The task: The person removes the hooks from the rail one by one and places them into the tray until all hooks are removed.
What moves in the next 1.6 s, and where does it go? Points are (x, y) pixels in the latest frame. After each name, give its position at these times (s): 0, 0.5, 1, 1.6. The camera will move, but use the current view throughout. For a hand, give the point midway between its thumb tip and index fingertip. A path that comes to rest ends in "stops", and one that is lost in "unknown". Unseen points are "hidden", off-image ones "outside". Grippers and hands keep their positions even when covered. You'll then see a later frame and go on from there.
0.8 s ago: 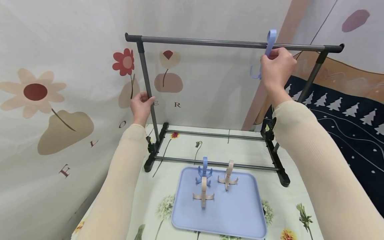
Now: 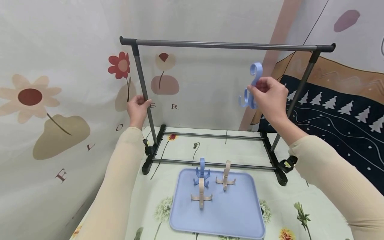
light blue plastic multi-prong hook: (252, 87) (249, 124) (245, 156) (239, 188)
right hand: (247, 83) (244, 121) (240, 156) (234, 184)

